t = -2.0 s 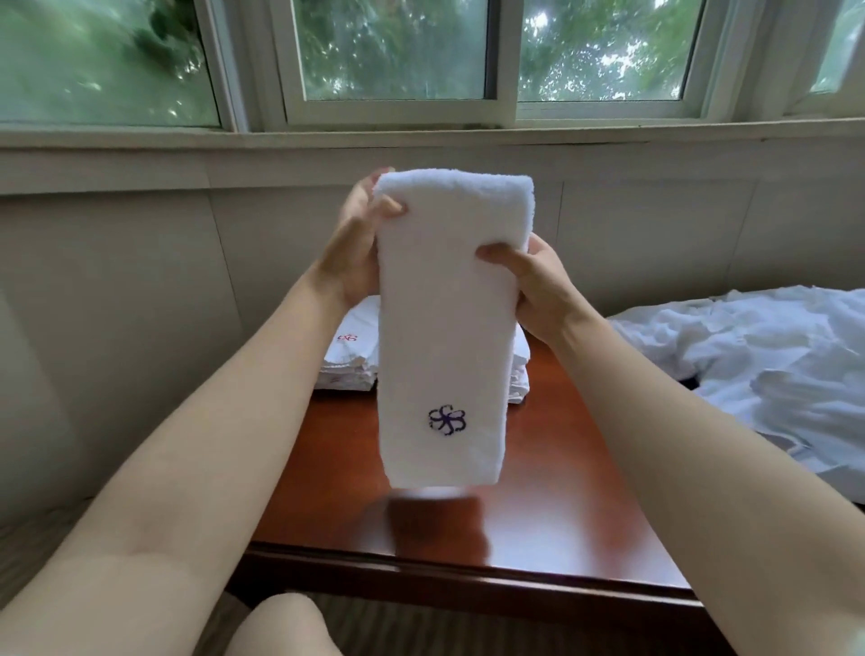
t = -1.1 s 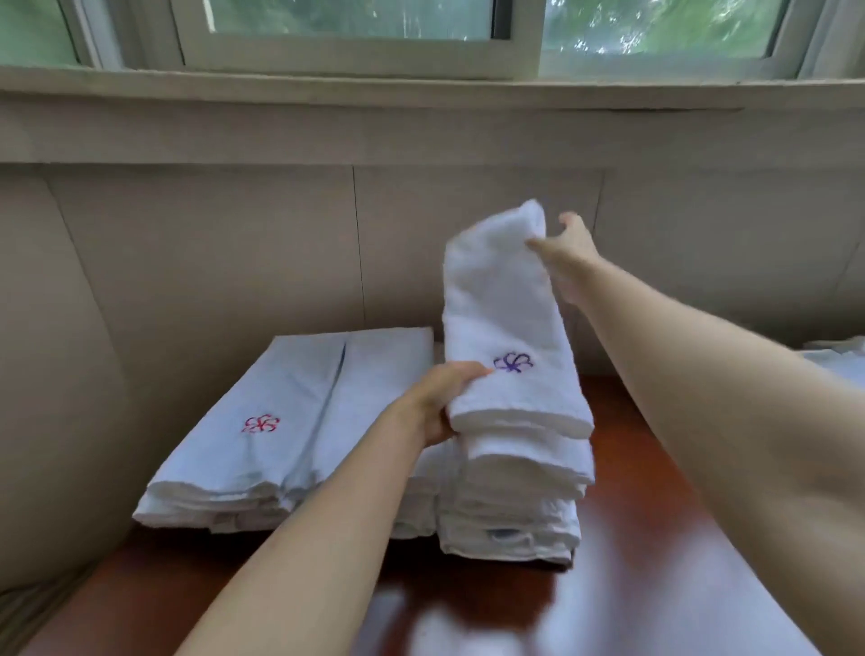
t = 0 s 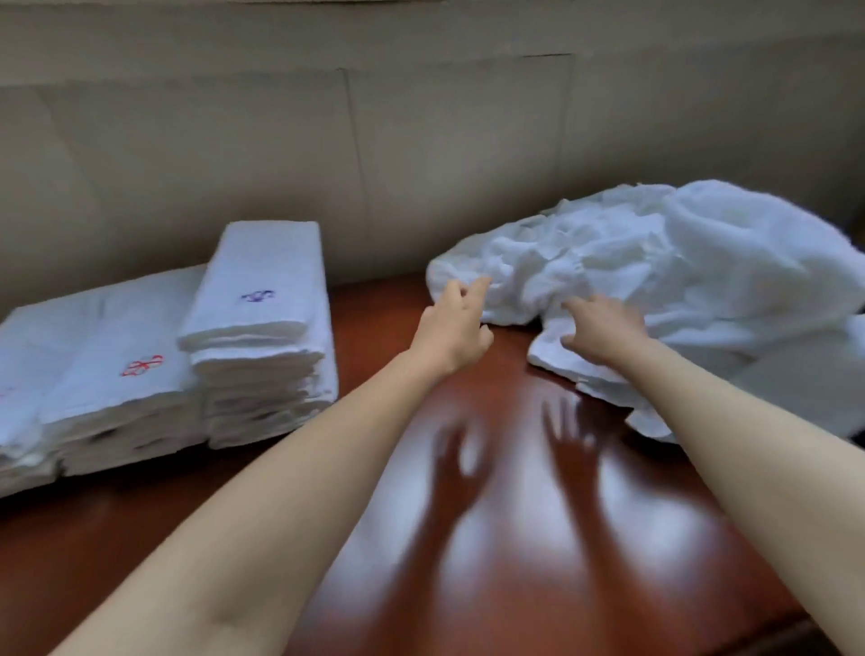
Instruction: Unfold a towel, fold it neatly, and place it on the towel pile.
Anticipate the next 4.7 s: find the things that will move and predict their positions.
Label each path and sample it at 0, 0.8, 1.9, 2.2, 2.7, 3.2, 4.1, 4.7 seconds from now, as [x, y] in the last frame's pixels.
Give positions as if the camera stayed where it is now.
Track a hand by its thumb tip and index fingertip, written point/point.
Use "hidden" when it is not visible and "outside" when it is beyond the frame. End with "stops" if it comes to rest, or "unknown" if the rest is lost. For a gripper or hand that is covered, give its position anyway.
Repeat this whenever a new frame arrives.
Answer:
white terry towel with purple flower: [750, 277] [793, 317] [219, 647] [203, 607] outside outside outside outside
left hand: [484, 324]/[483, 273] [548, 388]/[550, 371] [47, 649]/[20, 586] [122, 621]/[96, 584] [118, 595]/[126, 571] outside [181, 596]/[194, 557] [222, 596]/[228, 559]
right hand: [563, 333]/[566, 307] [660, 362]/[647, 351] [191, 624]/[209, 503] [237, 525]/[247, 502] [143, 613]/[191, 571] [335, 574]/[353, 500] [384, 562]/[413, 521] [316, 517]/[337, 468]

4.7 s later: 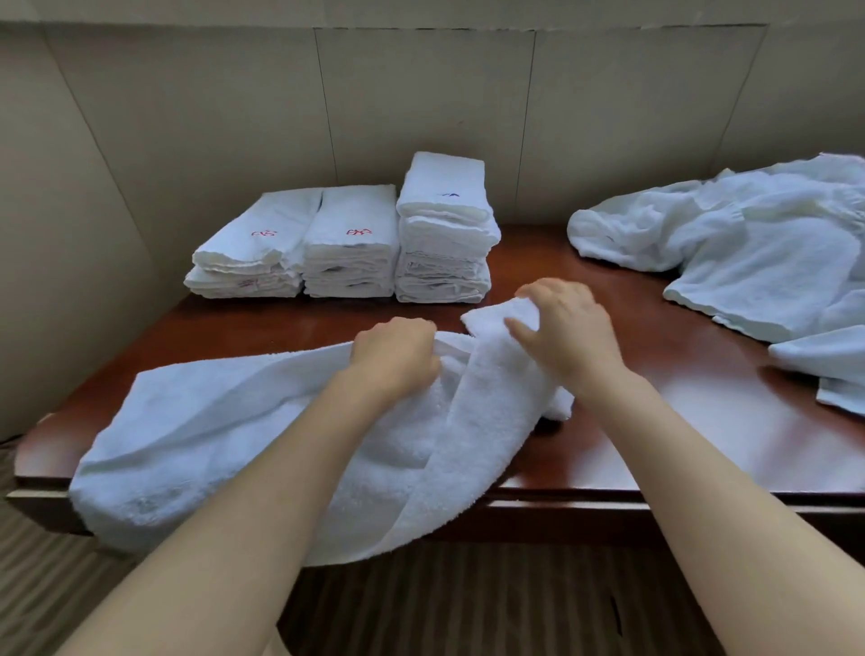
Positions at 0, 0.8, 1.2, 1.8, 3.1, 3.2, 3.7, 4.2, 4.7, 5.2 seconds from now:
white terry towel with purple flower: [338, 433] [385, 417] [420, 453] [452, 439] [392, 432] [402, 425] [394, 414] [419, 424] [394, 439] [428, 438]
left hand: [433, 355]/[431, 342] [493, 362]/[492, 340] [576, 396]/[551, 414] [534, 380]/[522, 350] [213, 397]/[213, 390] [186, 383]/[175, 381] [201, 347]/[189, 294] [337, 366]/[346, 350] [493, 380]/[505, 383] [513, 343]/[511, 319]
right hand: [507, 316]/[520, 298] [634, 352]/[638, 391] [606, 370]/[624, 368] [720, 360]/[730, 328] [498, 326]/[500, 318] [478, 313]/[482, 314] [405, 309]/[413, 270] [473, 338]/[468, 348] [584, 382]/[609, 390] [631, 297]/[623, 261]

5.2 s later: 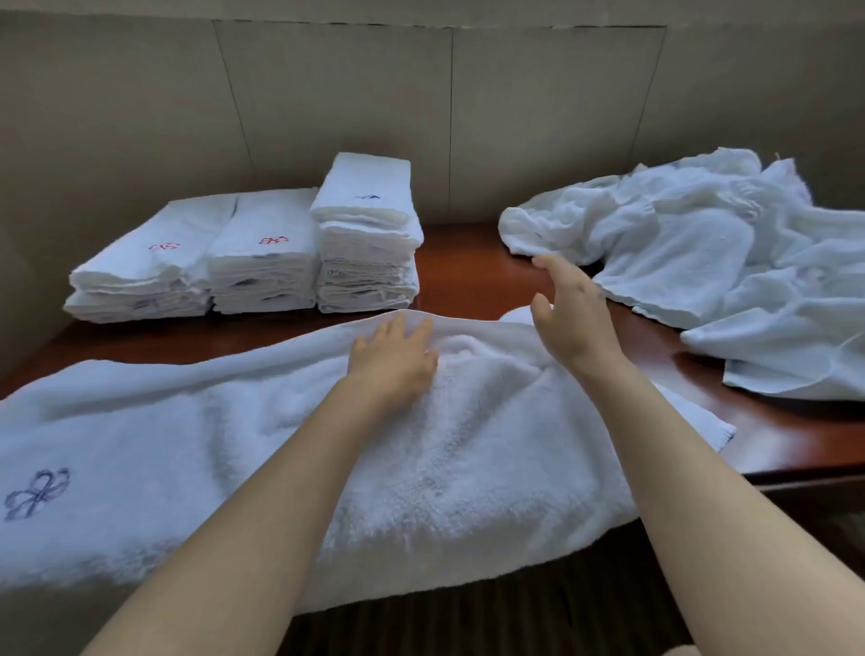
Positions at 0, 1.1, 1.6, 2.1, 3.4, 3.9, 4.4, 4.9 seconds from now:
white terry towel with purple flower: [351, 460] [400, 459] [399, 462] [376, 453] [312, 440] [309, 439] [298, 409] [344, 447]
left hand: [435, 350]/[435, 324] [453, 318]/[432, 295] [369, 377]/[344, 363] [105, 373]/[58, 352] [123, 334]/[155, 326] [128, 348]/[121, 334] [53, 295]/[63, 279] outside
right hand: [546, 296]/[537, 260] [602, 393]/[595, 378] [496, 365]/[491, 359] [251, 382]/[239, 375] [285, 329]/[280, 316] [292, 344]/[293, 345] [295, 282]/[287, 268] [261, 422]/[258, 397]

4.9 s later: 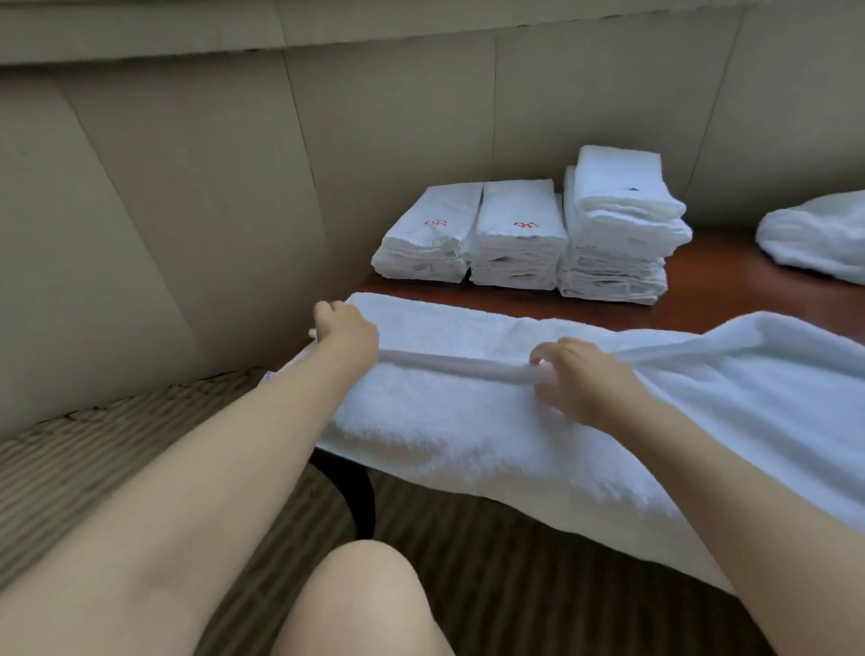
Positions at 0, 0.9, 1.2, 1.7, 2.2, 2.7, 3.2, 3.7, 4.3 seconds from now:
white terry towel with purple flower: [608, 419] [632, 426] [634, 417] [612, 421] [608, 422] [613, 425] [615, 423] [615, 433] [630, 419]
left hand: [347, 344]/[350, 334] [666, 318]/[673, 312] [680, 352]/[703, 349] [632, 356]/[669, 344] [639, 354]/[663, 356] [647, 358]/[676, 347] [686, 338]/[685, 347] [582, 305]/[581, 306] [653, 332]/[637, 305]
right hand: [539, 378]/[532, 357] [813, 328]/[802, 332] [744, 285]/[777, 279] outside outside outside outside [837, 351]/[842, 362] [724, 334]/[737, 310]

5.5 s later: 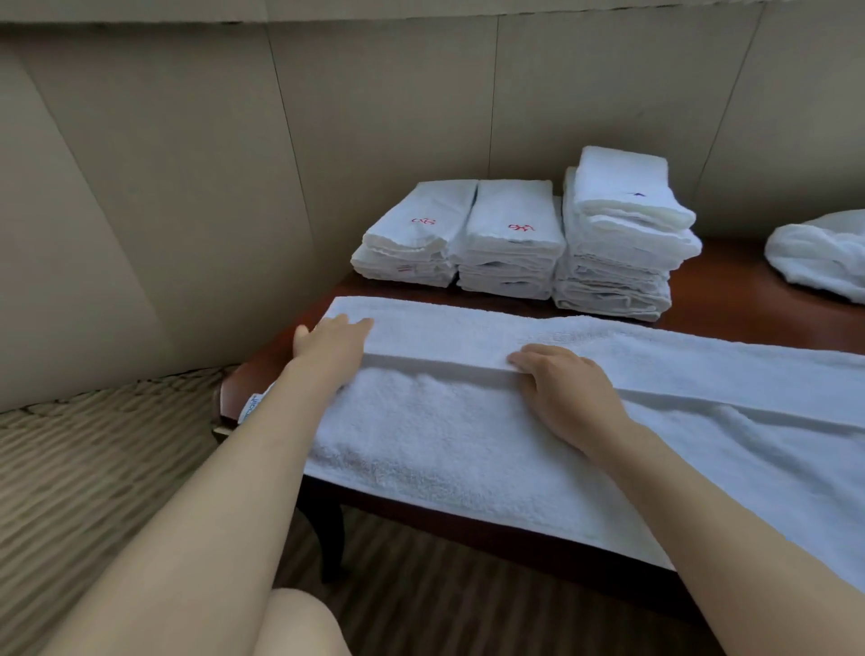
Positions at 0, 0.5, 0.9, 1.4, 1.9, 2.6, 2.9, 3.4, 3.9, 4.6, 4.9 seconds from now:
white terry towel with purple flower: [608, 433] [594, 432] [601, 438] [612, 444] [621, 451] [611, 443] [579, 433] [588, 425] [643, 451] [672, 418] [634, 364]
left hand: [335, 353]/[365, 317] [588, 390]/[636, 361] [648, 366]/[662, 368] [711, 344]/[694, 357] [657, 352]/[664, 336] [513, 332]/[478, 310] [442, 310]/[430, 293] [399, 324]/[411, 312] [472, 452]/[456, 449] [349, 355]/[369, 365] [347, 282]/[365, 284]
right hand: [529, 370]/[510, 370] [711, 383]/[692, 365] outside outside [764, 357]/[731, 339] [544, 342]/[535, 325] [461, 342]/[463, 324] [476, 364]/[467, 359] [489, 519]/[470, 454] [646, 379]/[626, 374] [656, 300]/[640, 314]

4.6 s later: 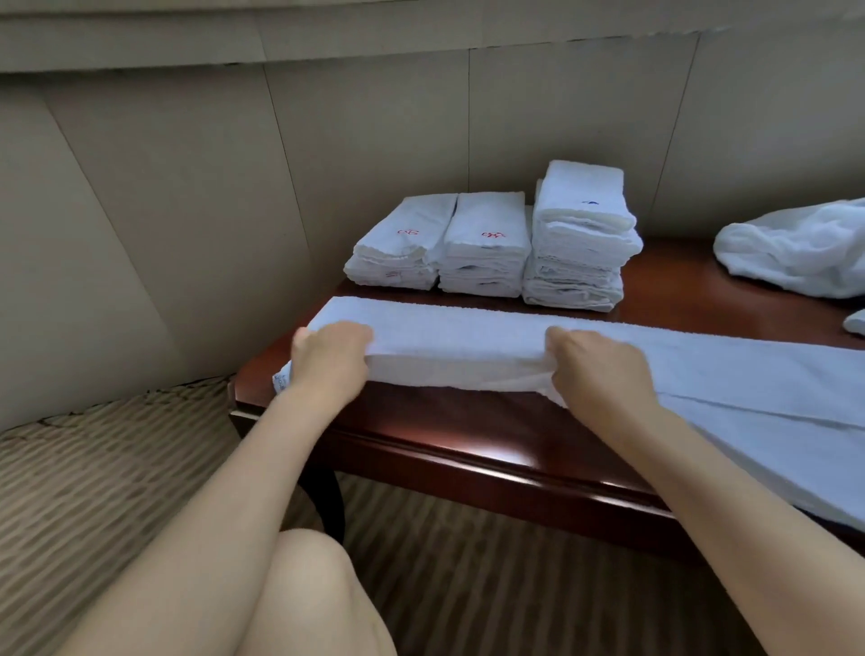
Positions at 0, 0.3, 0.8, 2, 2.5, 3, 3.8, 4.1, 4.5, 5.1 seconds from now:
white terry towel with purple flower: [595, 379] [575, 343] [534, 332] [562, 353] [576, 357] [580, 359] [578, 356] [574, 354] [586, 353] [543, 342]
left hand: [342, 345]/[358, 352] [339, 286]/[354, 287] [342, 297]/[345, 281] [639, 331]/[609, 328] [650, 326]/[613, 331] [638, 322]/[609, 337] [646, 321]/[598, 331] [644, 323]/[604, 328] [515, 316]/[508, 314] [427, 288]/[417, 273]
right hand: [580, 352]/[563, 348] [593, 290]/[581, 302] [544, 311]/[552, 313] [863, 351]/outside outside outside outside [849, 335]/[856, 321] [574, 320]/[560, 319] [477, 310]/[470, 308]

